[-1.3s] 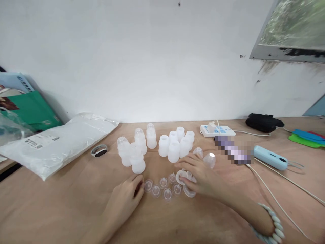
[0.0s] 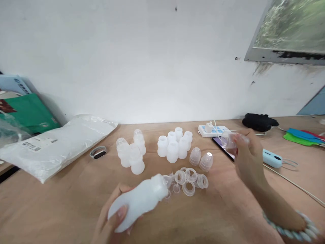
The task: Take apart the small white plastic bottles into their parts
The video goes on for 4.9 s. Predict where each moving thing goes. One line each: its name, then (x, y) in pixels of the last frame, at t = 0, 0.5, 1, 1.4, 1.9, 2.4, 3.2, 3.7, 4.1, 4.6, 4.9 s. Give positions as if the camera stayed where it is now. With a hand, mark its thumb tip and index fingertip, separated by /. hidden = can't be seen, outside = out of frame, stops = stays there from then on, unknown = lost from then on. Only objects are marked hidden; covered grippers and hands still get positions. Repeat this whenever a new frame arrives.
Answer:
white plastic bottle: (138, 202) (145, 196) (169, 201) (161, 206) (163, 192) (163, 157) (160, 147) stops
clear domed cap: (230, 141) (210, 154) stops
translucent screw ring: (160, 185) (154, 172) (183, 182) (182, 182) (179, 178) (197, 155) (193, 159) (176, 177) (177, 186) (192, 153) (189, 163)
clear silicone nipple: (169, 180) (157, 162) (190, 177) (190, 174) (187, 174) (206, 156) (201, 160) (183, 178) (183, 187) (152, 170) (147, 175)
left hand: (125, 205)/(134, 199) (147, 206)/(151, 183) (171, 213)/(171, 183) (162, 201)/(172, 207) (166, 199)/(170, 181) (168, 164)/(166, 154) (163, 155)/(155, 136) (179, 174)/(184, 184) (183, 185)/(183, 192) (147, 172)/(147, 177) (148, 173)/(147, 183)
right hand: (231, 137)/(230, 141) (206, 155)/(210, 146) (175, 181)/(180, 185) (194, 210)/(180, 157) (180, 191)/(171, 158) (196, 160)/(194, 146) (192, 166)/(193, 150) (180, 185)/(179, 179) (177, 200)/(172, 179) (193, 160)/(190, 149) (191, 165)/(186, 162)

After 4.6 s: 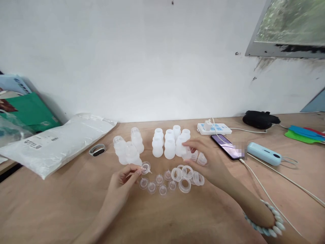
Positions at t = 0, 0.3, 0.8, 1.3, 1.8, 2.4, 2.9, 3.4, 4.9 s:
white plastic bottle: (134, 158) (134, 158) (134, 158) (134, 158) (134, 158) (141, 160) (165, 196) (119, 184) (157, 182)
clear domed cap: (131, 148) (131, 148) (131, 148) (131, 148) (131, 148) (153, 166) (188, 193) (203, 136) (205, 154)
translucent screw ring: (186, 152) (185, 161) (182, 159) (182, 160) (186, 166) stops
translucent screw ring: hidden hidden hidden hidden hidden hidden (175, 194) (129, 173) (168, 176)
clear silicone nipple: (146, 168) (142, 173) (135, 190) (121, 187) (143, 196) stops
clear silicone nipple: hidden hidden hidden hidden hidden hidden hidden (135, 164) (174, 174)
left hand: (142, 171)/(142, 175) (143, 171)/(142, 181) (136, 185)/(136, 185) (127, 186)/(122, 184) (136, 189)/(136, 194) (145, 161)/(145, 148) (178, 199)/(174, 185) (125, 182)/(124, 172) unknown
right hand: (187, 158)/(184, 147) (187, 163)/(182, 161) (187, 160)/(180, 159) (186, 159)/(179, 160) (193, 163)/(181, 162) (187, 166)/(177, 168) (175, 212)/(176, 190) (205, 139)/(203, 132) (167, 196)/(161, 162)

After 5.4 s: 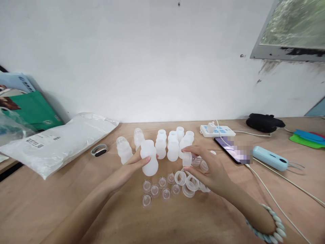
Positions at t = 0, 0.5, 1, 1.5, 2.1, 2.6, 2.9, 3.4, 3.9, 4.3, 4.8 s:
white plastic bottle: (149, 159) (159, 155) stops
white plastic bottle: (139, 142) (139, 142) (139, 142) (139, 142) (139, 142) (139, 142) (139, 142) (139, 142) (142, 138) (173, 184) (168, 194)
clear domed cap: (138, 134) (138, 134) (138, 134) (138, 134) (138, 134) (138, 134) (138, 134) (138, 134) (151, 143) (165, 153) (193, 174)
translucent screw ring: (187, 159) (184, 162) (175, 170) (171, 184) (251, 147) (204, 183) stops
clear silicone nipple: (196, 161) (191, 164) (182, 173) (177, 185) (148, 169) (153, 173) (153, 176) (153, 172) stops
left hand: (150, 156)/(155, 158) (162, 162)/(154, 152) (173, 169)/(173, 175) (178, 182)/(178, 191) (148, 170)/(147, 180) (148, 167)/(151, 176) (148, 171)/(153, 178) (140, 153)/(145, 145) (140, 137)/(143, 121) (170, 182)/(191, 167) (156, 211)/(168, 198)
right hand: (186, 166)/(183, 153) (182, 169)/(180, 156) (177, 181)/(176, 170) (176, 191)/(172, 183) (232, 157)/(238, 137) (200, 172)/(194, 165) (204, 173)/(195, 170) (204, 173)/(197, 174) (209, 172)/(201, 168) (178, 190)/(180, 168) (183, 171)/(188, 174)

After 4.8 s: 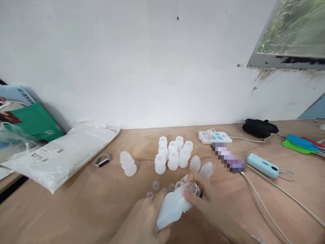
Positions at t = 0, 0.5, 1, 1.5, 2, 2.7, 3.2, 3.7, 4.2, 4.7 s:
white plastic bottle: (171, 209) (134, 197) (154, 201) (171, 218) (169, 203) (148, 164) (149, 157) stops
clear domed cap: (193, 191) (206, 159) (211, 166) stops
translucent screw ring: (184, 197) (141, 180) (161, 188) (183, 202) (181, 194) (193, 167) (190, 168) (179, 181) (172, 197) (175, 196)
clear silicone nipple: hidden (145, 171) (167, 179) (189, 200) (190, 192) (203, 172) (200, 172) (187, 182) (178, 198) (183, 197)
left hand: (161, 226)/(171, 212) (144, 204)/(141, 200) (160, 208)/(161, 192) (169, 240)/(175, 217) (157, 214)/(167, 200) (153, 168)/(151, 161) (150, 160)/(150, 152) (155, 180)/(158, 176) (174, 194)/(178, 204) (177, 190)/(177, 193)
right hand: (184, 187)/(188, 189) (205, 161)/(206, 153) (207, 166)/(207, 160) (176, 212)/(173, 203) (178, 202)/(172, 190) (193, 171)/(192, 160) (191, 171)/(188, 162) (180, 183)/(181, 177) (176, 206)/(173, 199) (175, 204)/(171, 188)

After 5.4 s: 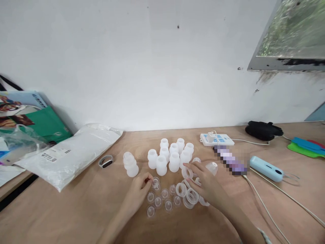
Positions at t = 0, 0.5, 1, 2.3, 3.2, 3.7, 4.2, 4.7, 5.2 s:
white plastic bottle: (132, 167) (132, 167) (131, 166) (166, 194) (163, 172) (160, 170) (158, 169) stops
clear domed cap: (127, 157) (127, 157) (127, 158) (188, 171) (210, 161) (208, 162) (207, 163) (205, 164) (215, 155)
translucent screw ring: (187, 172) (184, 176) (184, 180) hidden (190, 178) stops
translucent screw ring: hidden hidden hidden (180, 178) (172, 167) (169, 166) (166, 164) (165, 162) (164, 161)
clear silicone nipple: (155, 182) (152, 189) stops
clear silicone nipple: hidden hidden hidden hidden (177, 162) (175, 162) (172, 159) (171, 158) (170, 156)
left hand: (152, 181)/(153, 186) (151, 184)/(153, 190) (138, 166)/(129, 159) (174, 202)/(179, 198) (165, 186)/(167, 168) (164, 183)/(165, 164) (162, 180)/(162, 160) (161, 179)/(161, 159) (159, 178)/(159, 159)
right hand: (189, 177)/(183, 168) (185, 178)/(179, 176) (182, 184)/(176, 178) (191, 162)/(186, 164) (204, 147)/(200, 148) unknown

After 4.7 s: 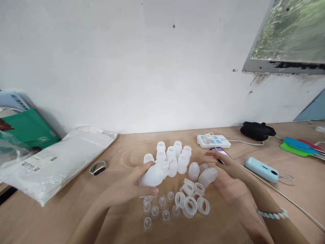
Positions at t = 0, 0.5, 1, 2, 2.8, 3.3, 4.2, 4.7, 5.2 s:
white plastic bottle: (154, 176) (153, 176) (153, 176) (164, 177) (163, 179) (133, 157) (144, 173) stops
clear domed cap: (204, 167) (214, 159) (204, 166) stops
translucent screw ring: (163, 169) (162, 168) (162, 167) (174, 169) (173, 172) (183, 159) (170, 183) (168, 197) (171, 211)
clear silicone nipple: (169, 163) (168, 162) (169, 162) (180, 165) (186, 161) (190, 159) (177, 183) (175, 198) (178, 212)
left hand: (159, 188)/(158, 165) (156, 188)/(156, 165) (158, 188)/(156, 164) (160, 185)/(163, 171) (165, 190)/(167, 180) (135, 154)/(141, 155) (152, 176)/(150, 179) (170, 191)/(168, 202) (177, 205)/(167, 213)
right hand: (211, 162)/(205, 157) (214, 160)/(212, 157) (208, 169)/(206, 165) (175, 172)/(174, 167) (171, 186)/(165, 162) (183, 165)/(180, 152) (171, 193)/(170, 179) (175, 205)/(168, 201) (172, 219)/(165, 202)

